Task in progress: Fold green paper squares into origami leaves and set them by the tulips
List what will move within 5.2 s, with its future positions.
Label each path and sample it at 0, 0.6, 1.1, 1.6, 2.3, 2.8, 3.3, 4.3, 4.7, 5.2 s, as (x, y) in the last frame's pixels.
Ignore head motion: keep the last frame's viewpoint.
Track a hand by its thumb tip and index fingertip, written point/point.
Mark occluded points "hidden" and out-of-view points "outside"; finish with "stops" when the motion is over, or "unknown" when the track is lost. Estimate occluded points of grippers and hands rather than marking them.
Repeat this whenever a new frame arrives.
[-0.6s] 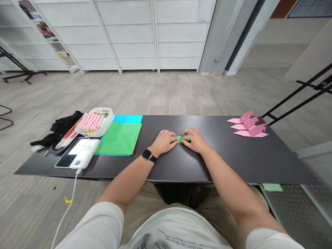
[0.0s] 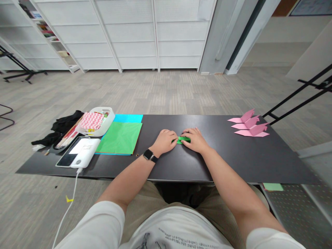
green origami leaf: (181, 140) (180, 138) (177, 128) (178, 132) (178, 133) (180, 135) (180, 135) (181, 136) (180, 139) (180, 142)
left hand: (177, 140)/(178, 141) (179, 138)/(178, 139) (172, 131)/(172, 131) (174, 134)/(175, 134) (175, 135)/(178, 132) (175, 135)/(179, 133) (178, 135)/(178, 136) (178, 135)/(174, 123) (177, 139)/(178, 134) (179, 142)/(180, 139)
right hand: (182, 141)/(180, 138) (182, 138)/(180, 138) (181, 136)/(182, 130) (180, 136)/(178, 132) (181, 136)/(178, 134) (183, 136)/(179, 131) (183, 136)/(180, 134) (184, 135)/(186, 139) (184, 137)/(186, 141) (183, 140)/(179, 137)

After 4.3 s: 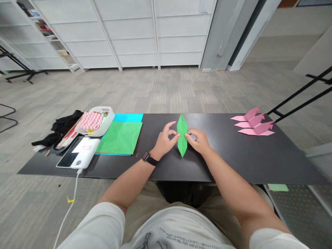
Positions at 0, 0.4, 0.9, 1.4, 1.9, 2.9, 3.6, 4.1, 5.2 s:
green origami leaf: (182, 136) (181, 138) (181, 142) (182, 142) (182, 142) (181, 145) stops
left hand: (179, 135)/(175, 123) (178, 138)/(179, 133) (180, 142)/(181, 139) (178, 144)/(182, 143) (178, 146)/(181, 145) (179, 144)/(176, 144) (177, 143)/(178, 136) (178, 143)/(178, 138) (180, 144)/(179, 142)
right hand: (186, 134)/(187, 139) (185, 136)/(187, 141) (184, 139)/(180, 136) (184, 139)/(180, 136) (189, 140)/(181, 140) (183, 143)/(183, 143) (183, 142)/(185, 143) (182, 142)/(181, 136) (181, 143)/(180, 138)

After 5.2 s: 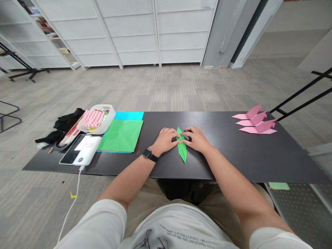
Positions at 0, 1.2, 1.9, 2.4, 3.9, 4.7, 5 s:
green origami leaf: (181, 144) (182, 139) (183, 131) (183, 133) (182, 135) stops
left hand: (181, 142)/(180, 140) (177, 139)/(179, 137) (178, 133)/(179, 132) (179, 134)/(180, 129) (181, 134)/(180, 132) (182, 135)/(181, 134) (181, 134)/(180, 135)
right hand: (182, 141)/(180, 136) (185, 136)/(184, 138) (186, 136)/(184, 128) (187, 132)/(185, 128) (185, 132)/(184, 133) (184, 134)/(183, 135) (184, 135)/(182, 135)

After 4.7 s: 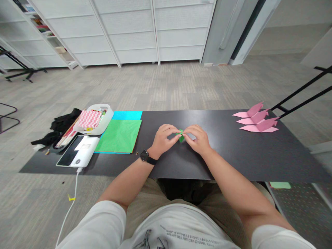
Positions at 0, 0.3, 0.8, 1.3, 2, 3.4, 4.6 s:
green origami leaf: (182, 136) (181, 136) (181, 134) (180, 128) (180, 128) (180, 129) (180, 140)
left hand: (181, 135)/(180, 134) (181, 135)/(179, 135) (180, 134)/(179, 134) (175, 132)/(177, 130) (176, 132)/(175, 127) (174, 131)/(175, 131) (179, 141)/(177, 136)
right hand: (184, 134)/(182, 135) (183, 135)/(181, 135) (185, 132)/(184, 132) (185, 132)/(182, 128) (183, 133)/(185, 125) (184, 133)/(180, 129) (183, 138)/(183, 138)

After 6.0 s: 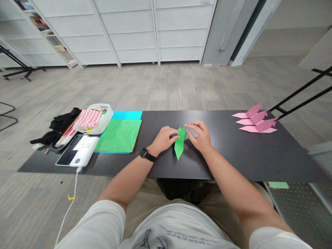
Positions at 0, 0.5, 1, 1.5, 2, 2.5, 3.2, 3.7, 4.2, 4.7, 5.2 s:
right hand: (188, 131)/(184, 126) (187, 131)/(185, 131) (188, 132)/(186, 133) (186, 134)/(185, 134) (185, 133)/(186, 134) (184, 133)/(184, 132) (185, 131)/(185, 132) (186, 130)/(186, 132) (186, 131)/(186, 131) (182, 136)/(182, 136) (183, 134)/(184, 135)

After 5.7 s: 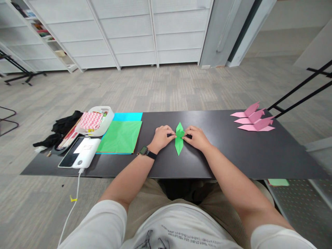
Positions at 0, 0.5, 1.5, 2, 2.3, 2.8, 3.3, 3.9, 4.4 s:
green origami leaf: (179, 138) (180, 137) (190, 136) (242, 145) (275, 143) (266, 136) (262, 134) stops
left hand: (175, 136)/(175, 136) (173, 135)/(175, 133) (176, 137)/(176, 127) (168, 130)/(169, 127) (168, 130)/(169, 128) stops
right hand: (183, 138)/(183, 137) (184, 135)/(185, 136) (196, 137)/(197, 139) (251, 150)/(250, 153) (284, 149)/(282, 150) (271, 140)/(270, 141) (267, 140)/(266, 139) (267, 140)/(266, 139) (269, 141)/(268, 140)

